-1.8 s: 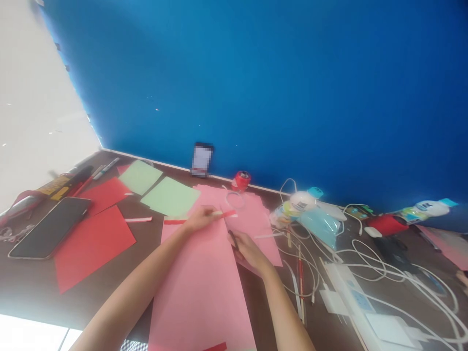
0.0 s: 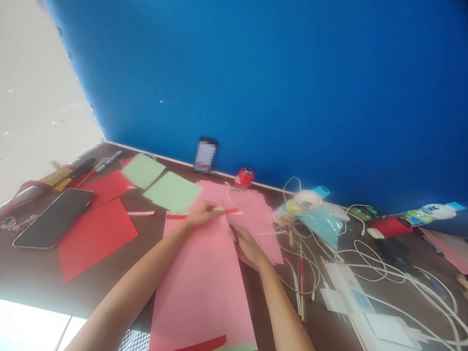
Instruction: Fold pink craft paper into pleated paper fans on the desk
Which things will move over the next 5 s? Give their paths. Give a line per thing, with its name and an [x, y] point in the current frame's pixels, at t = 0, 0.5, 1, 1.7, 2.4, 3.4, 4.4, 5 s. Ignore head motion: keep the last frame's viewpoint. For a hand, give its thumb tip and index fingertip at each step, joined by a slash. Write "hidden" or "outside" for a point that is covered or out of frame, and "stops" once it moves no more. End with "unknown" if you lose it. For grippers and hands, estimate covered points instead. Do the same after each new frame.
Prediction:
black-handled scissors: [233, 233] [232, 233] [232, 233] [239, 225] [244, 219] [241, 216] [241, 216] [245, 215]
pink paper sheet with red borders: [200, 283] [200, 283] [201, 283] [200, 283] [200, 284] [199, 284] [201, 280] [207, 233]
left hand: [225, 210]/[219, 215] [224, 210]/[218, 215] [224, 210]/[218, 215] [223, 210]/[218, 215] [205, 196]/[213, 210] [200, 192]/[200, 190] [187, 216]/[188, 211] [185, 204]/[190, 194]

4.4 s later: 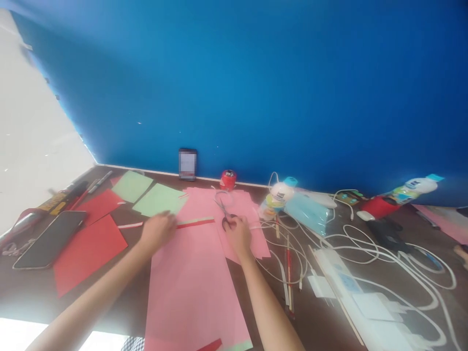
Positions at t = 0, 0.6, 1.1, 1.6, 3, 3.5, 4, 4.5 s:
pink paper sheet with red borders: [190, 283] [194, 236] [190, 237] [190, 237] [190, 237] [190, 237] [190, 234] [187, 225]
red paper strip: hidden hidden hidden [202, 223] [205, 216] [206, 217] [220, 244] [215, 246]
left hand: [174, 222]/[175, 218] [172, 212]/[176, 202] [154, 220]/[157, 217] [196, 221]/[198, 215] [203, 228]/[208, 227] [200, 223]/[201, 225] [209, 255]/[211, 257] [200, 253]/[199, 250]
right hand: [228, 222]/[228, 224] [230, 221]/[232, 220] [233, 222]/[229, 218] [209, 229]/[204, 226] [211, 228]/[205, 227] [243, 218]/[240, 212] [261, 229]/[253, 224] [251, 225]/[245, 224]

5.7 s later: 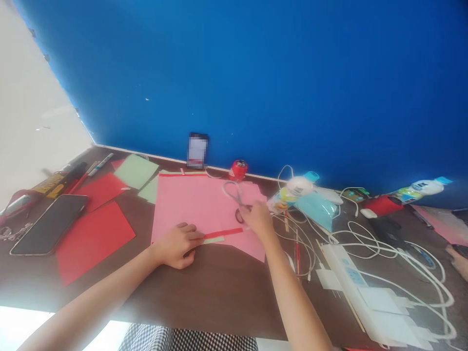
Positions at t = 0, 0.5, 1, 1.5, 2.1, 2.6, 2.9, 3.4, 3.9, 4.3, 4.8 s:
black-handled scissors: [240, 206] [241, 205] [240, 204] [246, 237] [240, 263] [235, 259] [232, 257] [231, 257] [230, 257] [231, 257] [232, 253]
left hand: [193, 252]/[205, 245] [199, 254]/[210, 241] [210, 256]/[217, 243] [207, 242]/[218, 239] [204, 244]/[218, 239] [203, 244]/[218, 239] [204, 244]/[218, 239] [203, 244]/[217, 241] [202, 245]/[217, 239] [203, 245]/[218, 240] [206, 242]/[216, 237]

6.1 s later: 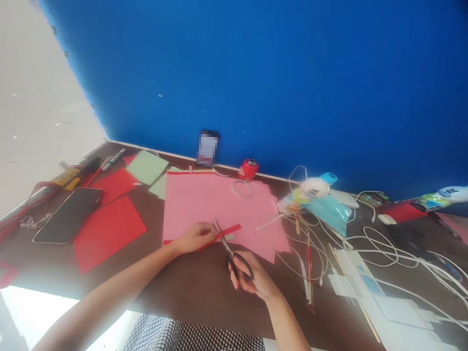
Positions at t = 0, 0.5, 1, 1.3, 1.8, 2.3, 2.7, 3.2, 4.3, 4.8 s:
black-handled scissors: [229, 252] [228, 251] [228, 250] [228, 251] [228, 250] [269, 217] [255, 212] stops
red paper strip: [219, 236] [218, 239] [216, 241] [218, 240] [216, 241] [212, 228] [214, 223] [218, 233] stops
left hand: [217, 233]/[207, 241] [217, 236]/[207, 242] [217, 235]/[208, 242] [218, 236]/[206, 242] [217, 235]/[206, 242] [212, 222]/[212, 226] [214, 224]/[213, 224] [217, 233]/[219, 234] [216, 234]/[217, 241] [213, 236]/[213, 244]
right hand: [232, 255]/[232, 269] [231, 255]/[232, 269] [231, 255]/[232, 268] [230, 254]/[231, 268] [227, 260]/[234, 267] [263, 221]/[267, 228] [253, 216]/[251, 217] [224, 226]/[228, 222] [222, 232]/[216, 234] [225, 233]/[216, 236]

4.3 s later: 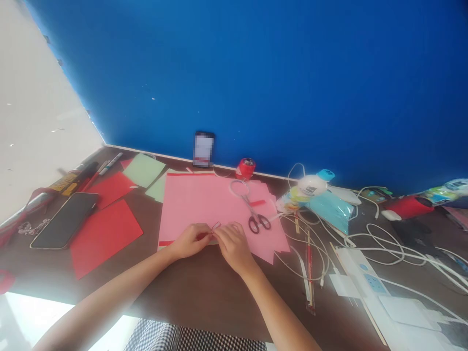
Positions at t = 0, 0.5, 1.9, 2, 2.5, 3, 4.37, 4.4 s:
red paper strip: [214, 230] [213, 230] [214, 229] [215, 230] [223, 235] [216, 237] stops
left hand: [212, 235]/[213, 242] [209, 237]/[210, 245] [209, 234]/[210, 241] [208, 233]/[210, 240] [203, 230]/[201, 237] [203, 234]/[203, 241] [195, 245]/[196, 247] [195, 245]/[196, 247]
right hand: [218, 233]/[212, 235] [220, 234]/[213, 237] [226, 229]/[224, 222] [218, 231]/[216, 228] [218, 234]/[220, 241] [216, 235]/[216, 242] [224, 233]/[225, 235] [224, 233]/[226, 236]

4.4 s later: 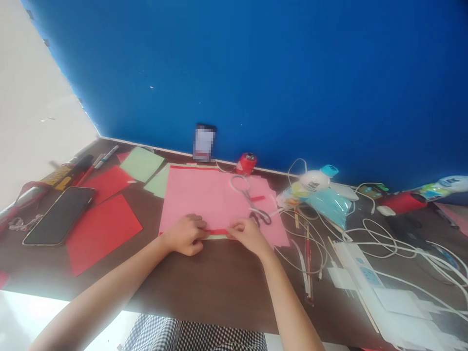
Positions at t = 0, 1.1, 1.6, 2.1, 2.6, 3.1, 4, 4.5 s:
red paper strip: [217, 232] [217, 233] [217, 233] [205, 233] [213, 231] [210, 231] [219, 229] [224, 229]
left hand: [196, 241]/[198, 242] [195, 241]/[199, 242] [196, 240]/[199, 244] [176, 200]/[181, 194] [170, 197]/[175, 189] [204, 227]/[207, 209] [204, 234]/[208, 231] [199, 249]/[216, 237]
right hand: [226, 228]/[228, 232] [231, 230]/[234, 233] [241, 245]/[226, 231] [216, 239]/[209, 223] [223, 227]/[227, 205] [211, 237]/[211, 217] [223, 229]/[217, 230] [241, 226]/[230, 220]

